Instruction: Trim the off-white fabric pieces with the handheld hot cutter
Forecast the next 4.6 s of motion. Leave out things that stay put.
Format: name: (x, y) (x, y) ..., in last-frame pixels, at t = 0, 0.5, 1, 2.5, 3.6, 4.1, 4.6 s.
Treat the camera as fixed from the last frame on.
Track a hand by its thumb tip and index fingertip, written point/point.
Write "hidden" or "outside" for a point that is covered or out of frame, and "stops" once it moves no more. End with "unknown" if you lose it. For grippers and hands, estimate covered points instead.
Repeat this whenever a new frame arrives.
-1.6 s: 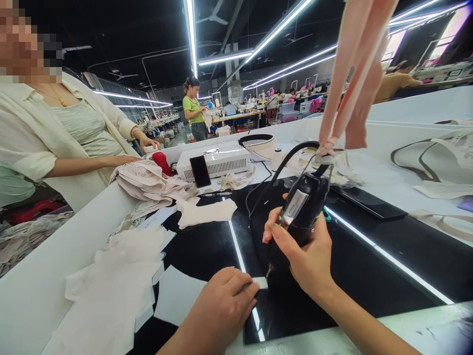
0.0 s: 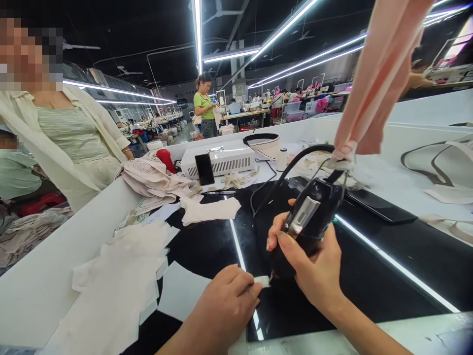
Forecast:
black handheld hot cutter: (311, 218) (315, 221) (316, 221) (313, 220) (320, 228) (324, 240) (328, 244)
off-white fabric piece: (195, 295) (195, 295) (197, 296) (198, 297) (198, 296) (200, 291) (203, 288)
left hand: (258, 291)/(264, 289) (252, 293)/(262, 297) (253, 298)/(262, 300) (254, 301)/(265, 303) (249, 303)/(264, 306) (233, 304)/(250, 291) (228, 300)/(248, 292)
right hand: (272, 227)/(288, 221) (272, 230)/(292, 224) (274, 229)/(294, 224) (271, 230)/(291, 224) (276, 238)/(295, 227) (271, 246)/(295, 239) (270, 255)/(293, 245)

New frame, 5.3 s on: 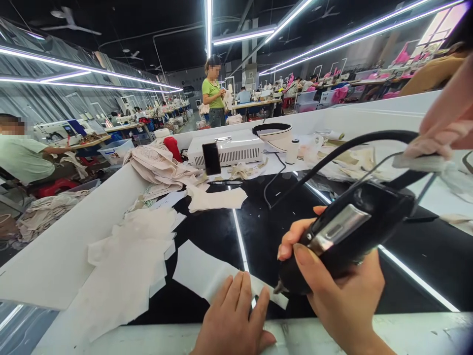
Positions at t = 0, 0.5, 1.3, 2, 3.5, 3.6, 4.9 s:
black handheld hot cutter: (347, 231) (312, 219) (309, 222) (303, 222) (305, 209) (329, 213) (356, 235)
off-white fabric piece: (219, 280) (221, 283) (223, 280) (224, 282) hidden (248, 285) (245, 271)
left hand: (287, 342)/(264, 289) (291, 343)/(267, 294) (270, 343)/(261, 299) (268, 350)/(259, 306) unknown
right hand: (284, 237)/(309, 233) (267, 226)/(290, 221) (262, 231)/(284, 221) (258, 232)/(280, 224) (267, 218)/(294, 215) (284, 224)/(308, 218) (289, 243)/(317, 234)

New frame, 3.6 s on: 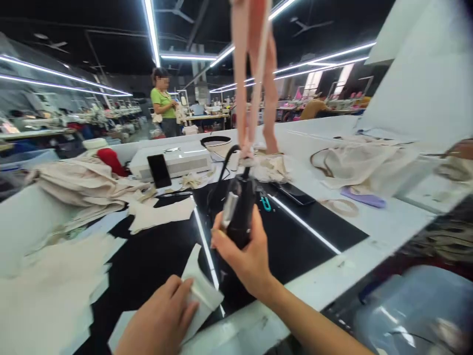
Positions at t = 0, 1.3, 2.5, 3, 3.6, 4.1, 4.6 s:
black handheld hot cutter: (238, 213) (251, 227) (247, 224) (240, 219) (246, 225) stops
off-white fabric piece: (196, 296) (191, 283) (203, 300) (203, 302) (197, 328) (196, 327) (206, 326)
left hand: (184, 294)/(193, 284) (214, 306)/(220, 300) (213, 316)/(226, 309) (213, 318)/(226, 309) (201, 297)/(208, 293) (198, 296)/(204, 288) (210, 344)/(215, 302)
right hand: (208, 229)/(226, 220) (212, 245)/(230, 232) (215, 240)/(230, 218) (208, 235)/(227, 211) (211, 243)/(229, 218) stops

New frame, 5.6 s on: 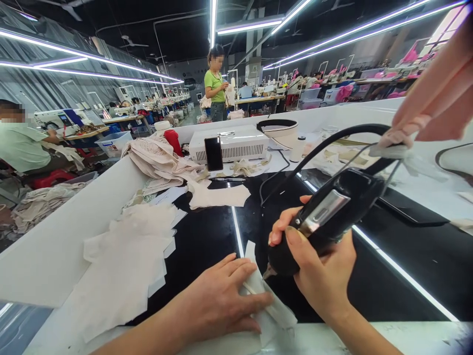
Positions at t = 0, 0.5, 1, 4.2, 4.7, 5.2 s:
black handheld hot cutter: (329, 216) (320, 209) (327, 215) (332, 170) stops
off-white fabric piece: (262, 309) (262, 304) (248, 308) hidden (208, 225) (219, 258)
left hand: (267, 337)/(272, 300) (268, 336)/(271, 296) (255, 288)/(258, 276) unknown
right hand: (279, 222)/(301, 205) (273, 217)/(292, 210) (275, 222)/(299, 202) unknown

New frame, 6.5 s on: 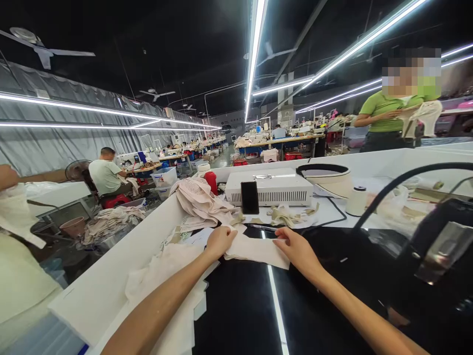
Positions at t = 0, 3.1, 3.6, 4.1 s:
off-white fabric piece: hidden (174, 280) (230, 354) outside
left hand: (238, 232)/(232, 231) (176, 256)/(177, 253) (235, 296)/(235, 320) (268, 316)/(248, 325)

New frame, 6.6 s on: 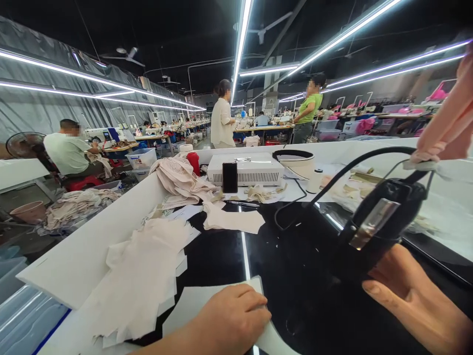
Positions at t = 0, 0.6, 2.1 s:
black handheld hot cutter: (378, 227) (320, 218) (282, 208)
off-white fabric piece: (211, 311) (218, 322) (218, 325)
left hand: (262, 318)/(267, 317) (272, 316)/(273, 329) (278, 326)/(276, 321)
right hand: (349, 264)/(355, 233) (300, 226)/(312, 217) (294, 238)/(296, 219)

